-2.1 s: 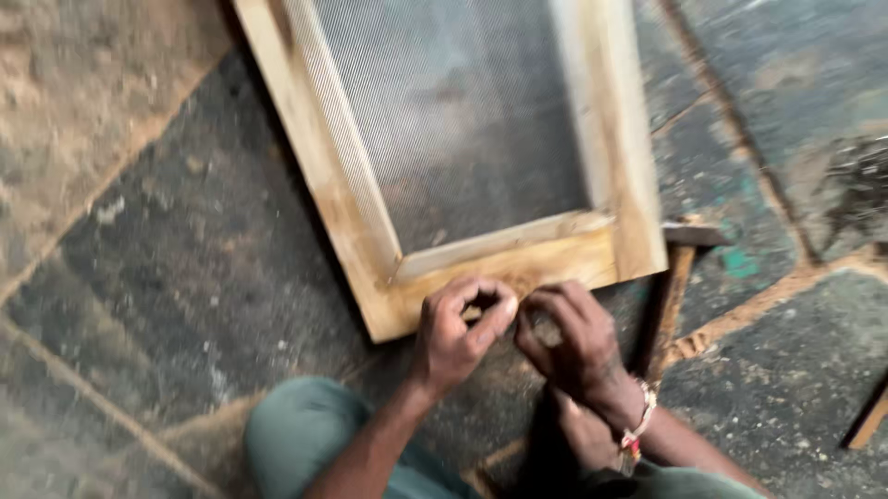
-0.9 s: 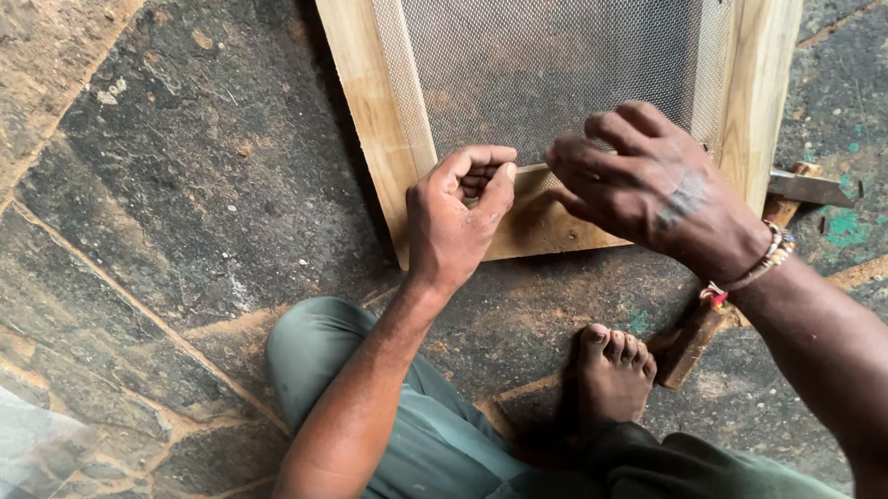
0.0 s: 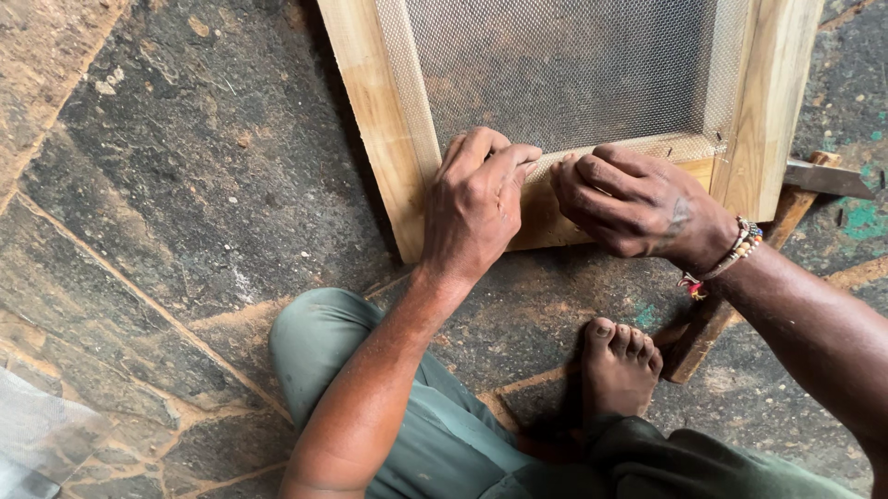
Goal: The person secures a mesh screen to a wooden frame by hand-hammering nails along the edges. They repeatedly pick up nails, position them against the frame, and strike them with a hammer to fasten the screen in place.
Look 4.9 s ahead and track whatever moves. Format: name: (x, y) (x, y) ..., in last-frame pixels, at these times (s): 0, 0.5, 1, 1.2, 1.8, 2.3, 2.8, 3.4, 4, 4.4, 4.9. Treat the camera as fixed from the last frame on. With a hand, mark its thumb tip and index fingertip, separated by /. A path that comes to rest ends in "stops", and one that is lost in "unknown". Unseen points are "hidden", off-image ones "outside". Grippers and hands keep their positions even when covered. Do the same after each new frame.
wooden-handled hammer: (777, 229) (777, 229) (777, 229) (777, 229) (825, 274) (654, 257) (624, 251) (625, 248) (700, 243) (703, 229) (704, 245)
left hand: (528, 165)/(534, 152) (528, 172)/(531, 158) (529, 173)/(523, 173) (529, 176)/(520, 177) (527, 174)/(520, 178) (525, 169)/(517, 173) (523, 174)/(515, 175) (452, 146)/(419, 126) (524, 136)/(479, 117) (504, 127)/(483, 137) (500, 128)/(483, 141)
right hand: (568, 187)/(555, 176) (578, 200)/(555, 186) (598, 218)/(603, 202) (758, 248)/(801, 237) (797, 296)/(816, 291) (635, 297)/(686, 258) (607, 283)/(639, 249) (610, 291)/(643, 245) (665, 287)/(716, 235) (664, 278)/(719, 232) (680, 284)/(722, 228)

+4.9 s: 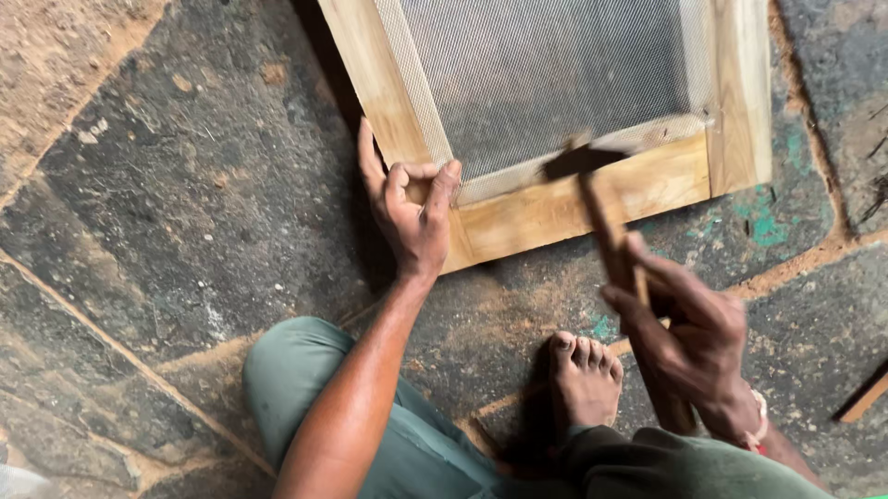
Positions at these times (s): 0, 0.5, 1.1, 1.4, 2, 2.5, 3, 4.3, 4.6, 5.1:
wooden-handled hammer: (615, 249) (616, 249) (664, 225) (612, 238) (615, 231) (613, 257) (605, 256) (641, 327) stops
left hand: (449, 164)/(437, 176) (448, 164)/(434, 174) (447, 164)/(435, 172) (447, 165)/(435, 175) (447, 164)/(435, 176) (447, 164)/(433, 175) (448, 170)/(435, 175) (408, 156)/(385, 155) (400, 157)/(378, 153) (539, 249)/(546, 237)
right hand: (614, 291)/(639, 239) (633, 284)/(639, 232) (671, 257)/(673, 207) (617, 286)/(625, 232) (606, 280)/(609, 241) (604, 271)/(609, 252) (604, 294)/(622, 263) outside outside (668, 257)/(674, 248)

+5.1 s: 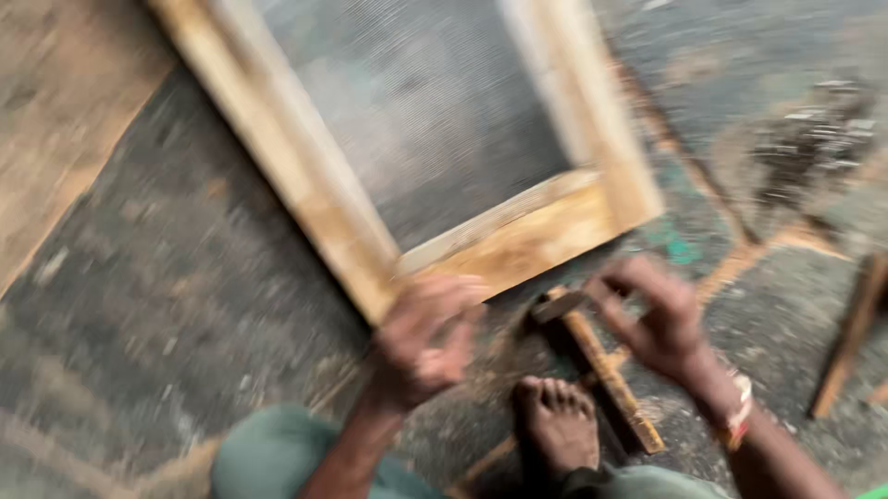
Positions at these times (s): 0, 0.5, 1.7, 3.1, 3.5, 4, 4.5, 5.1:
wooden-handled hammer: (597, 360) (597, 360) (597, 360) (597, 360) (597, 360) (597, 360) (597, 360) (605, 343)
small metal nail: hidden (475, 319) (412, 253) hidden hidden hidden hidden hidden
left hand: (469, 308)/(470, 297) (457, 329)/(467, 319) (394, 261)/(397, 258) (392, 266)/(398, 247) (386, 272)/(397, 247) (398, 268)/(399, 252) (403, 266)/(400, 258) (407, 265)/(403, 260)
right hand: (595, 291)/(598, 283) (481, 329)/(480, 316) (438, 285)/(418, 265) (448, 268)/(417, 271) (427, 276)/(409, 265) (418, 265)/(404, 260) (514, 301)/(508, 288) (604, 360)/(631, 341)

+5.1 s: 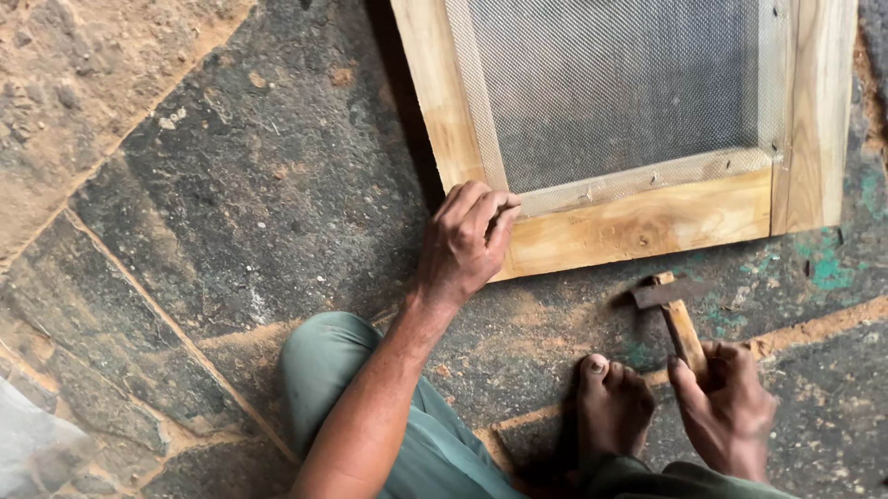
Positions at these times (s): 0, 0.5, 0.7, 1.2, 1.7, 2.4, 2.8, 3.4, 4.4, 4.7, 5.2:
wooden-handled hammer: (687, 347) (648, 313) (625, 295) (609, 276) (582, 262) (601, 258) (598, 253) (597, 253) (576, 260) (592, 258) (598, 257)
left hand: (512, 208)/(509, 201) (511, 207)/(508, 202) (508, 206)/(507, 202) (510, 211)/(506, 204) (511, 210)/(506, 205) (506, 209)/(505, 197) (509, 204)/(508, 198) (497, 195)/(490, 180) (453, 160)/(405, 124) stops
right hand: (678, 363)/(714, 353) (631, 340)/(670, 304) (612, 321)/(643, 282) (597, 294)/(619, 261) (588, 289)/(603, 257) (594, 294)/(615, 249) (580, 285)/(603, 241) (599, 285)/(626, 242) (596, 292)/(597, 252) (607, 275)/(612, 237) (617, 274)/(617, 234)

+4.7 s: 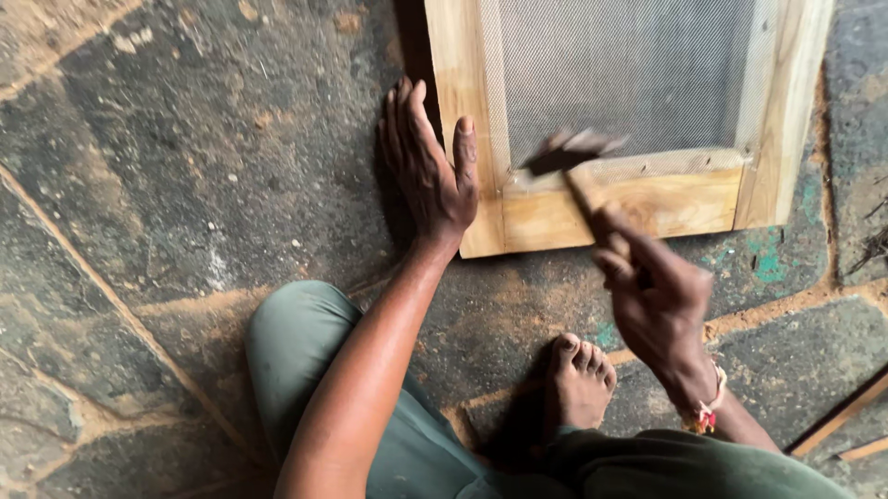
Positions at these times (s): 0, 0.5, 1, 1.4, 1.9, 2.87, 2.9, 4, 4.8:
wooden-handled hammer: (604, 225) (605, 227) (580, 233) (606, 221) (581, 241) (609, 306) (610, 311) (628, 324) (628, 324)
wooden frame with mesh screen: (622, 80) (622, 80) (622, 80) (622, 80) (622, 80) (622, 80) (622, 80) outside outside
left hand: (465, 124)/(416, 80) (464, 123)/(417, 80) (456, 123)/(417, 84) (453, 122)/(416, 81) (451, 122)/(416, 83) (455, 119)/(417, 81) (457, 121)/(418, 84) (444, 90)/(459, 91) outside
right hand: (599, 251)/(608, 214) (608, 250)/(610, 213) (586, 267)/(591, 229) (609, 243)/(618, 211) (589, 258)/(584, 240) (607, 326)/(618, 290) (612, 337)/(622, 299) (746, 241)/(784, 234) (605, 254)/(605, 240)

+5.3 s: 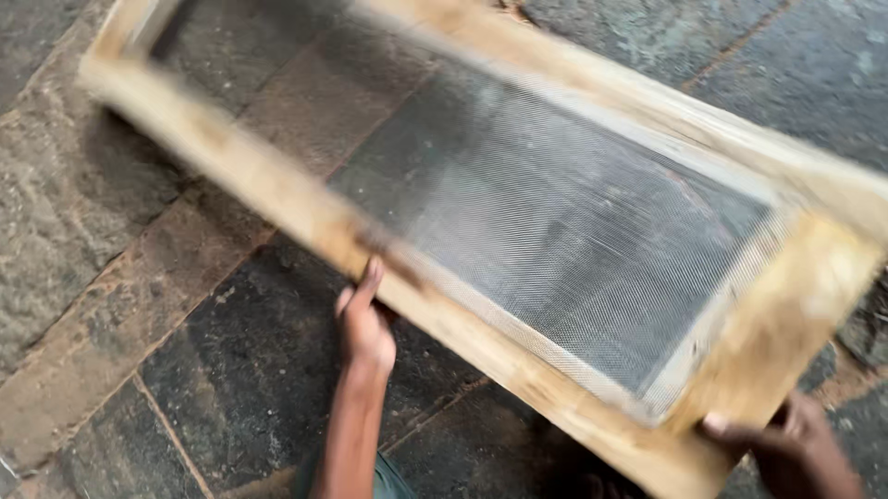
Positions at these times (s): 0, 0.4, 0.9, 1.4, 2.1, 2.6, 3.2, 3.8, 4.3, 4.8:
wooden frame with mesh screen: (465, 173) (333, 258) (333, 272) (345, 263) (400, 241) stops
small metal nail: hidden hidden hidden hidden hidden hidden hidden hidden (852, 336) (604, 376)
left hand: (371, 267)/(377, 261) (417, 360)/(415, 346) (444, 365)/(435, 376) (499, 379)/(485, 361) (506, 386)/(498, 350) (504, 385)/(496, 350) (494, 384)/(487, 347) (495, 382)/(488, 348) (499, 379)/(490, 345) (593, 377)/(598, 372)
right hand: (715, 418)/(720, 377) (709, 264)/(738, 215) (702, 310)/(746, 287) (636, 337)/(680, 305) (606, 324)/(652, 281) (598, 325)/(640, 289) outside (846, 303)/(862, 303) (884, 328)/(874, 319) (620, 391)/(622, 372)

